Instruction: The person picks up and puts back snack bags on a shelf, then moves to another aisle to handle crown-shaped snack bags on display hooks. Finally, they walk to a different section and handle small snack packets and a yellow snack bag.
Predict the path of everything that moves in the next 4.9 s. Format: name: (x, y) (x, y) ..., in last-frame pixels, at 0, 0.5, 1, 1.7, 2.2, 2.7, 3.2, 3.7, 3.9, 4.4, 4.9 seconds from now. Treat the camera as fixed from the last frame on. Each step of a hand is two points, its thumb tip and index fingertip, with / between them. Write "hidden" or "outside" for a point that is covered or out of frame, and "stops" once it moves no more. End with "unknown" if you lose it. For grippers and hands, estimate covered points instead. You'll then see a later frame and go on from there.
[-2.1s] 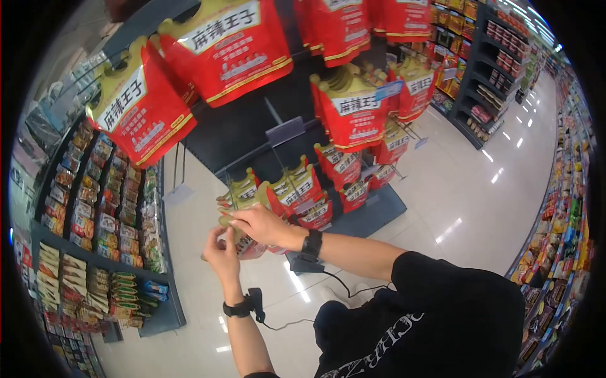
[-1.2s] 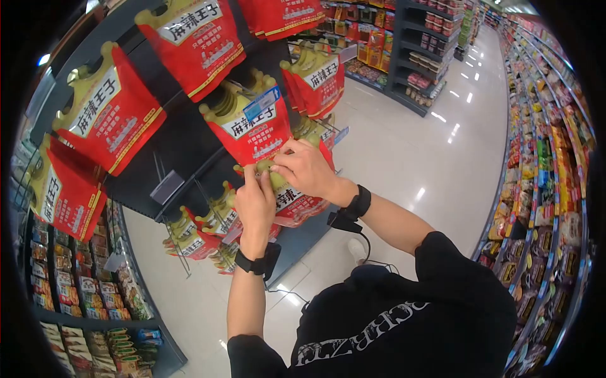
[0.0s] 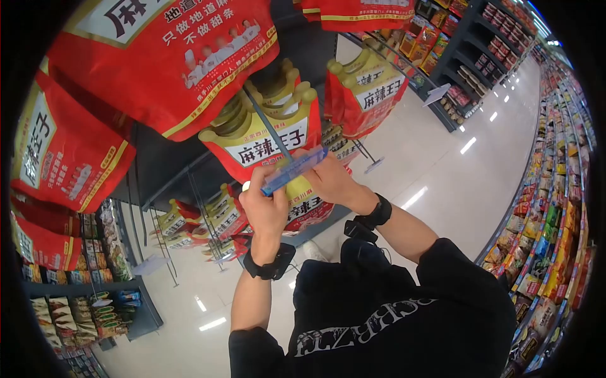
red crown-shaped snack bag: (301, 203) (294, 185) (275, 151) (275, 153) (275, 148) stops
left hand: (279, 171)/(276, 171) (272, 151)/(270, 161) (252, 122)/(243, 122) (268, 188)/(231, 174) (286, 248)/(254, 243) (289, 343)/(286, 343) (314, 368)/(311, 367) (325, 353)/(322, 353) (342, 339)/(339, 339) (376, 274)/(378, 272) (438, 166)/(440, 172)
right hand: (298, 166)/(294, 162) (288, 147)/(296, 148) (268, 116)/(271, 108) (302, 170)/(313, 142) (330, 193)/(335, 163) (379, 274)/(381, 270) (349, 250)/(350, 241) (397, 264)/(398, 256) (421, 246)/(420, 238) (478, 237)/(472, 239) (500, 191)/(496, 198)

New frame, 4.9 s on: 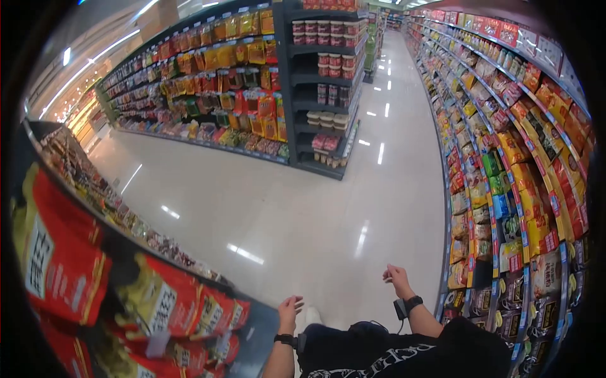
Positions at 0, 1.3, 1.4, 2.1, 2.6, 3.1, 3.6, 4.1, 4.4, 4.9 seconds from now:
left hand: (293, 296)/(300, 298) (232, 168)/(236, 169) (226, 169)/(229, 169) (186, 180)/(185, 180) (171, 178)/(171, 178) (150, 197)/(151, 194) (147, 192)/(147, 192) (156, 182)/(156, 182) (166, 197)/(166, 200) (183, 220)/(183, 221)
right hand: (389, 264)/(388, 275) (266, 142)/(270, 146) (253, 141)/(257, 145) (190, 143)/(194, 144) (165, 147)/(170, 145) (144, 154)/(147, 152) (129, 170)/(133, 167) (130, 187)/(131, 187) (138, 203)/(140, 204) (166, 237)/(167, 239)

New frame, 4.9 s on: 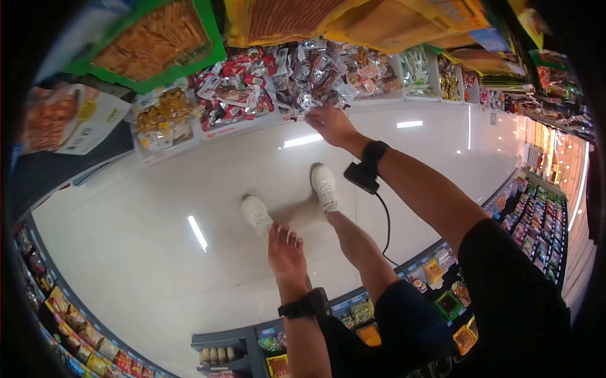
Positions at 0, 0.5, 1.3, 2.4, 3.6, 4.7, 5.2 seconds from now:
white-bordered meat snack packet: (230, 91) (223, 89) (276, 98) (318, 58) (342, 84) stops
clear meat snack packet with white top: hidden hidden hidden (317, 103) (323, 112) (308, 124) (297, 118)
clear meat snack packet with white top: hidden hidden hidden hidden hidden (344, 98) (324, 101)
left hand: (273, 232)/(276, 222) (247, 221)/(251, 214) (276, 180)/(275, 174) (303, 122)/(306, 106) (308, 120)/(313, 105) (310, 130)/(310, 121) (301, 125)/(298, 117)
right hand: (308, 120)/(307, 117) (234, 92)/(237, 86) (283, 114)/(285, 110) (314, 65)/(326, 59) (343, 114)/(338, 108) (337, 119)/(332, 112) (338, 105)/(337, 98)

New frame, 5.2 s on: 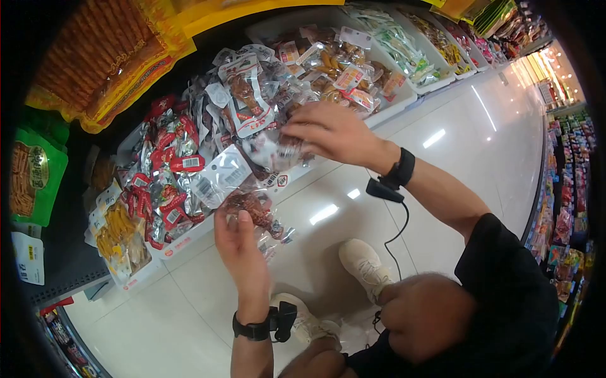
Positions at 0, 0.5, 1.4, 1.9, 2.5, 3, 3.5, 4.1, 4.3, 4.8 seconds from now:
clear meat snack packet with white top: (241, 198) (245, 152) (239, 73) (238, 83) (244, 86) stops
clear meat snack packet with white top: (276, 146) (281, 142) (246, 65) (246, 76) (253, 78) stops
yellow snack packet: (100, 170) (100, 170) (100, 170) (100, 170) (100, 170) (100, 170) (99, 174) (108, 247) (114, 232) (118, 241)
left hand: (244, 210)/(242, 196) (258, 173)/(245, 151) (249, 179)/(231, 158) (270, 185)/(243, 154) (177, 215)/(151, 196) (127, 246)/(112, 232) (128, 249)/(112, 237) (101, 274)/(90, 263) (124, 261)/(112, 246) (132, 236)/(115, 217)
right hand: (304, 143)/(293, 129) (289, 157)/(279, 142) (231, 95)/(259, 43) (230, 103)/(258, 53) (237, 119)/(238, 72) (135, 187)/(122, 165) (100, 188)/(99, 163) (112, 249)/(102, 238) (124, 254)/(117, 240) (192, 151)/(184, 142)

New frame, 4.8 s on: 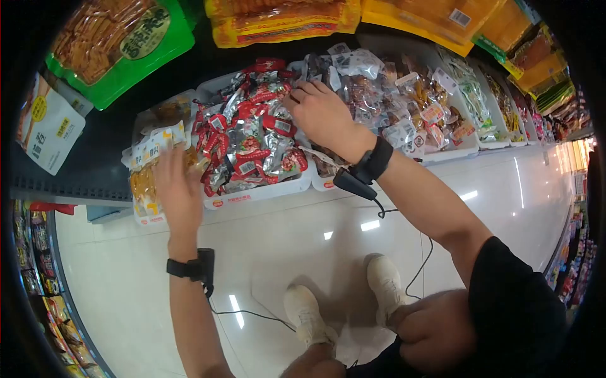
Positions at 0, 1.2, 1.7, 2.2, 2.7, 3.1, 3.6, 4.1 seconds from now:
left hand: (196, 168)/(186, 141) (247, 145)/(230, 118) (283, 195)/(260, 162) outside unknown
right hand: (298, 116)/(293, 104) (232, 95)/(242, 93) (424, 140)/(419, 136) (516, 294)/(510, 305) unknown

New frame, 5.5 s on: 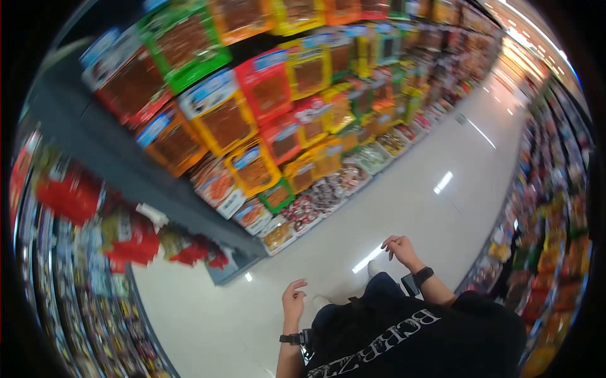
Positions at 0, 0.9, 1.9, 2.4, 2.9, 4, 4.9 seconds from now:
left hand: (302, 293)/(304, 280) (395, 217)/(398, 221) (462, 174)/(458, 177) (505, 200)/(500, 195) (511, 191)/(509, 185) (526, 153)/(525, 152) (533, 161)/(533, 165)
right hand: (391, 244)/(386, 252) (475, 226)/(471, 230) (505, 254)/(501, 252) (510, 276)/(506, 278) (526, 247)/(524, 254) (539, 197)/(537, 197) (539, 190)/(537, 190)

